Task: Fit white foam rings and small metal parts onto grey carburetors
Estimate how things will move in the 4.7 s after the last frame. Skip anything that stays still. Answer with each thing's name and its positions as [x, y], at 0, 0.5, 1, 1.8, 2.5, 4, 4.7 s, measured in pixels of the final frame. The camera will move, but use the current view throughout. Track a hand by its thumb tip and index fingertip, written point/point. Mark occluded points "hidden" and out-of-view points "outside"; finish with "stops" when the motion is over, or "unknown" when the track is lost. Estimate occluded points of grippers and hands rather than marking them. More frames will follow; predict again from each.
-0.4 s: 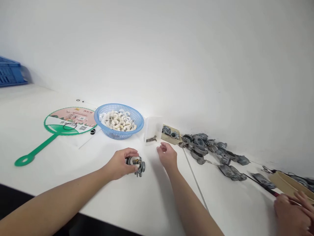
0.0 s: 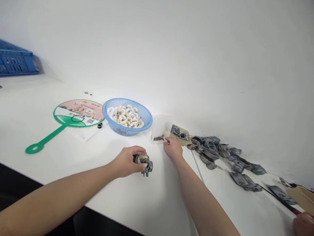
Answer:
right hand: [166, 142]/[164, 138] [165, 141]/[163, 138] [165, 140]/[162, 137] [164, 139]/[161, 136] [163, 139]/[160, 136] [161, 138]/[159, 140] [161, 170]/[162, 168]

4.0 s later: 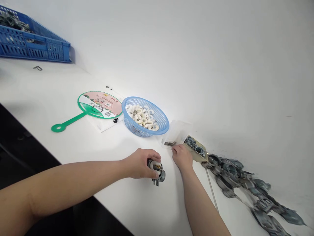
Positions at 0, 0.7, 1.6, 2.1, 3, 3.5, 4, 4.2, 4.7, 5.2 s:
small metal pin: hidden [172, 182] [162, 182] [162, 180] [163, 179] [162, 179] [161, 179] [162, 179] [162, 182] [162, 184]
left hand: [158, 178]/[160, 159] [156, 178]/[159, 160] [159, 182]/[160, 158] [160, 183]/[160, 159] [161, 183]/[160, 158] [161, 182]/[160, 158] [160, 183]/[161, 159] stops
right hand: [175, 149]/[171, 149] [174, 185]/[175, 183] [163, 181]/[166, 183] [164, 179]/[166, 183] [164, 179]/[167, 182] [163, 179]/[165, 183] [163, 181]/[164, 184] [164, 181]/[164, 184] [165, 184]/[165, 188] [165, 187]/[165, 190]

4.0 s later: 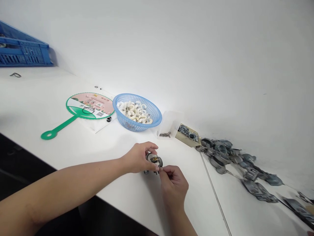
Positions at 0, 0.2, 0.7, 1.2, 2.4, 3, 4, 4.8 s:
grey carburetor with white foam ring: [154, 161] [154, 162] [154, 163] [154, 164] [153, 165] [152, 168] stops
left hand: [158, 171]/[158, 149] [158, 171]/[158, 148] [157, 171]/[155, 152] [157, 173]/[156, 154] [157, 170]/[155, 150] [154, 176]/[156, 154] stops
right hand: [161, 169]/[162, 171] [162, 168]/[163, 171] [163, 171]/[163, 175] [163, 173]/[163, 176] [162, 177]/[166, 172] [159, 175]/[159, 174] unknown

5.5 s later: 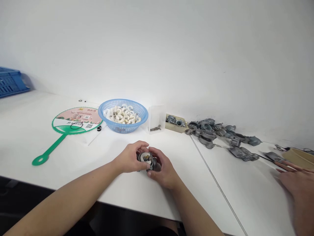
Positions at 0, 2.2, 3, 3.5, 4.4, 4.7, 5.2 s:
left hand: [148, 167]/[148, 147] [144, 140]/[141, 136] [143, 139]/[141, 136] [143, 141]/[140, 136] [143, 143]/[141, 140] stops
right hand: [147, 173]/[148, 149] [182, 151]/[190, 138] [133, 149]/[130, 138] [134, 152]/[131, 140] [135, 156]/[131, 143] stops

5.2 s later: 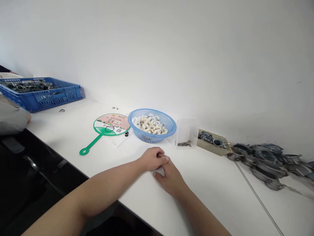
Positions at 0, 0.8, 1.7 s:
left hand: [168, 159]/[165, 156] [166, 167]/[163, 165] [166, 168]/[162, 165]
right hand: [157, 172]/[154, 157] [150, 182]/[152, 165] [148, 184]/[150, 166]

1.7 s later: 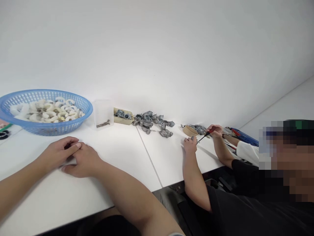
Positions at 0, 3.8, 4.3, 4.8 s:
left hand: [81, 143]/[80, 142] [83, 136]/[84, 136] stops

